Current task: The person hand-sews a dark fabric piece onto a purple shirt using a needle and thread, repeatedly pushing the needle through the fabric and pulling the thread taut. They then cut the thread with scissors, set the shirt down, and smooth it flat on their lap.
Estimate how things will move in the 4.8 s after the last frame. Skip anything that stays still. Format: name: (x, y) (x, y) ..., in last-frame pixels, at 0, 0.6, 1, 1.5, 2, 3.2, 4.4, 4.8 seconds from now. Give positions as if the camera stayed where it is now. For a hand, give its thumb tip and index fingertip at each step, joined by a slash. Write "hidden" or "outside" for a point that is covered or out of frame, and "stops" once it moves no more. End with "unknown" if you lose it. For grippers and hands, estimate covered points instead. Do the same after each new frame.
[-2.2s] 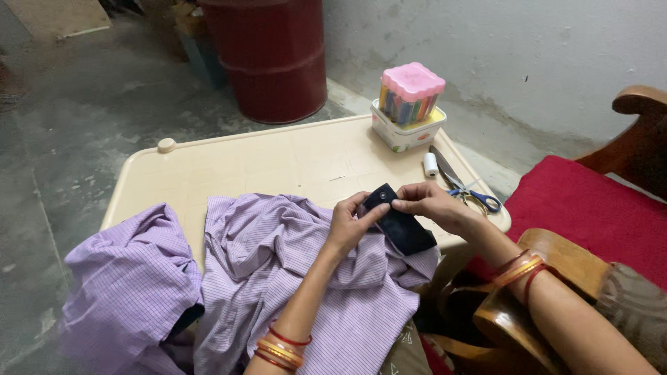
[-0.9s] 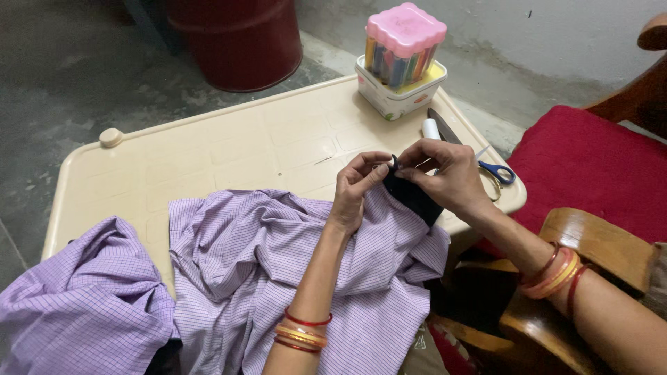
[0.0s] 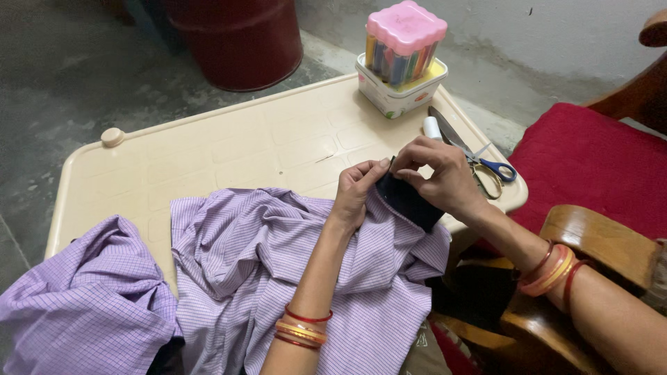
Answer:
left hand: (384, 164)/(391, 170) (345, 155)/(352, 148) (402, 194)/(407, 186) (399, 190)/(401, 182) (394, 191)/(398, 184) (394, 184)/(377, 174) (395, 185)/(390, 176) (390, 183)/(383, 174)
right hand: (398, 176)/(397, 166) (420, 203)/(406, 187) (426, 159)/(411, 151) (412, 186)/(408, 183) (421, 167)/(416, 161) (406, 186)/(402, 175) (405, 186)/(400, 172) (405, 182)/(407, 171)

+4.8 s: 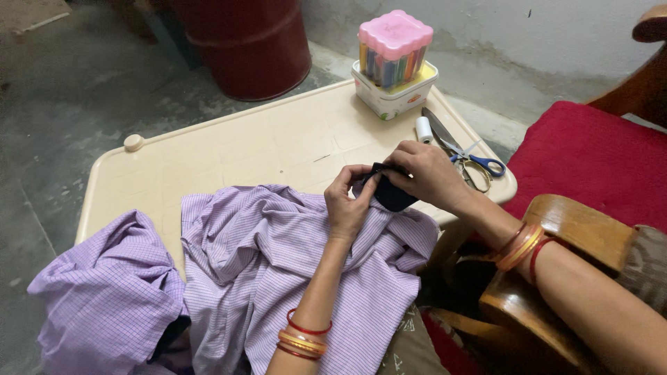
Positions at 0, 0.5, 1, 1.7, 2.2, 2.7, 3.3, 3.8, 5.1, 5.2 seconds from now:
left hand: (376, 177)/(370, 169) (377, 180)/(365, 176) (370, 181)/(367, 175) (372, 181)/(370, 171) (379, 181)/(372, 168) (378, 183)/(372, 171) (383, 187)/(378, 173) (383, 187)/(378, 173) (386, 183)/(387, 171) (376, 174)/(381, 171)
right hand: (390, 176)/(392, 165) (390, 170)/(397, 161) (384, 183)/(392, 172) (384, 183)/(388, 171) (382, 184)/(383, 172) (387, 179)/(385, 167) (385, 189)/(384, 180) (391, 187)/(387, 172) (413, 142)/(417, 140) (410, 144)/(414, 141)

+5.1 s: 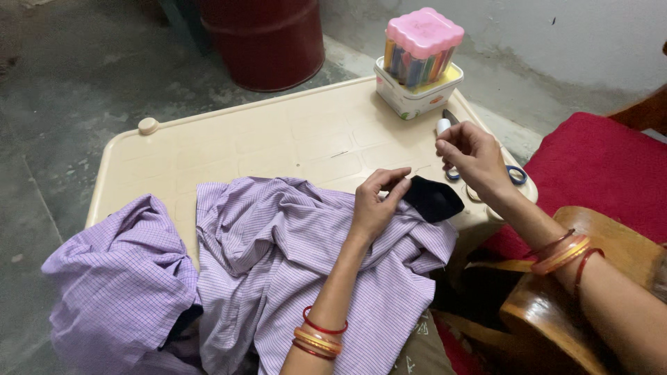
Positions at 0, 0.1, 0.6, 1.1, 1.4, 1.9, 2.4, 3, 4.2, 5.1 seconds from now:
purple striped shirt with dark cuff: (315, 264) (315, 264) (314, 265) (311, 265) (311, 265) (312, 265) (312, 266) (311, 265) (322, 274) (323, 278)
left hand: (408, 183)/(409, 171) (399, 174)/(403, 171) (406, 187)/(404, 170) (405, 191)/(406, 183) (393, 185)/(398, 178) (403, 179)/(397, 177) (390, 173)/(388, 173) (411, 185)/(411, 185) (404, 149)/(404, 148) (439, 177)/(424, 175)
right hand: (439, 144)/(443, 142) (438, 145)/(442, 143) (444, 165)/(439, 160) (427, 180)/(426, 181) (435, 165)/(439, 146) (417, 184)/(409, 148) (421, 174)/(412, 171) (427, 189)/(420, 170) (428, 151)/(429, 133) (441, 140)/(443, 117)

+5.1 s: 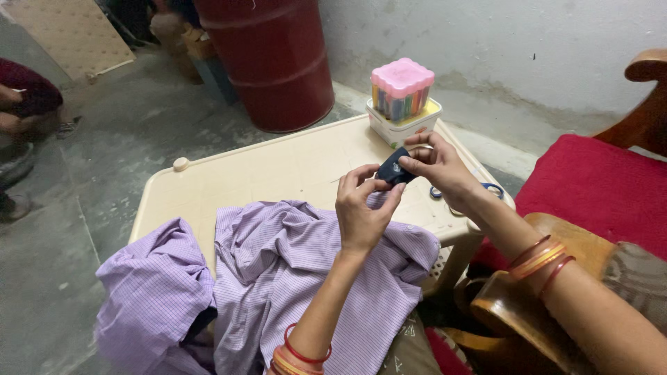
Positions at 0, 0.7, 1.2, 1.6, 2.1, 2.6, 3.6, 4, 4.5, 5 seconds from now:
left hand: (400, 189)/(389, 188) (377, 187)/(382, 188) (383, 169)/(384, 178) (394, 179)/(387, 182) (388, 187)/(388, 188) (393, 184)/(386, 184) (377, 177)/(382, 185) (390, 182)/(385, 191) (374, 169)/(364, 176) (397, 179)/(392, 172)
right hand: (404, 160)/(407, 142) (404, 174)/(402, 128) (399, 167)/(414, 127) (405, 156)/(410, 126) (412, 174)/(404, 140) (404, 177)/(400, 136) (414, 184)/(408, 170) (415, 160)/(402, 159) (410, 169)/(405, 164) (406, 175)/(406, 171)

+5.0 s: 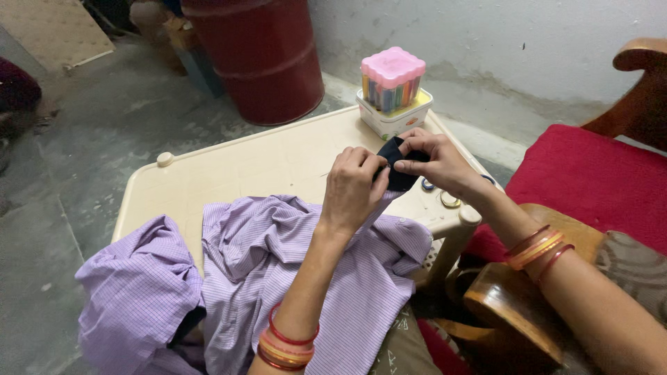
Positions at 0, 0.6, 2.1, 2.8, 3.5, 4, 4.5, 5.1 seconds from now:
purple striped shirt with dark cuff: (300, 273) (304, 274) (300, 274) (327, 276) (320, 278) stops
left hand: (387, 171)/(382, 164) (374, 157)/(368, 158) (382, 171)/(368, 157) (384, 204)/(375, 188) (355, 218)/(345, 190) (357, 245)/(358, 223) (348, 239)/(333, 205) (236, 228)/(199, 227)
right hand: (396, 167)/(397, 163) (384, 162)/(391, 148) (415, 148)/(411, 148) (436, 119)/(434, 122) (436, 168)/(419, 157) (435, 185)/(417, 178) (384, 218)/(375, 211) (384, 246)/(389, 251)

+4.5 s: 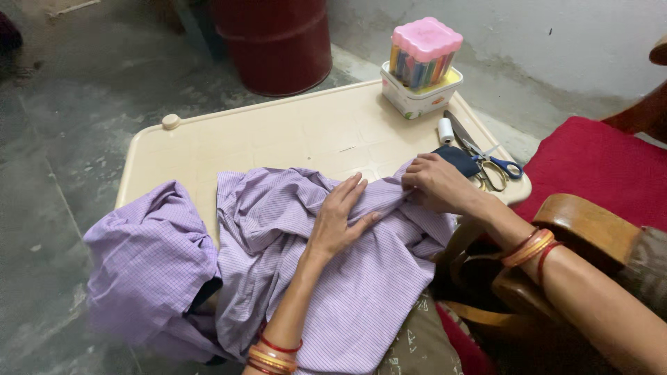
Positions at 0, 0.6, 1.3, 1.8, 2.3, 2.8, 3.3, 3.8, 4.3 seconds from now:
purple striped shirt with dark cuff: (328, 262) (330, 258) (343, 267) (341, 273) (351, 267) stops
sewing needle: (347, 149) (347, 149) (347, 149) (353, 153) (400, 159) stops
left hand: (378, 216)/(364, 181) (258, 198)/(219, 194) (308, 188)/(304, 195) (310, 185)/(307, 195) (310, 185)/(307, 193) (309, 184)/(306, 193) (320, 169)/(308, 155) (439, 132)/(444, 125) (441, 132)/(445, 128)
right hand: (414, 198)/(405, 190) (417, 225)/(420, 230) (365, 158)/(353, 144) (358, 152)/(360, 147) (413, 159)/(413, 158) (441, 179)/(441, 174) (443, 168)/(447, 162) (514, 154)/(503, 152) (502, 128)/(507, 125)

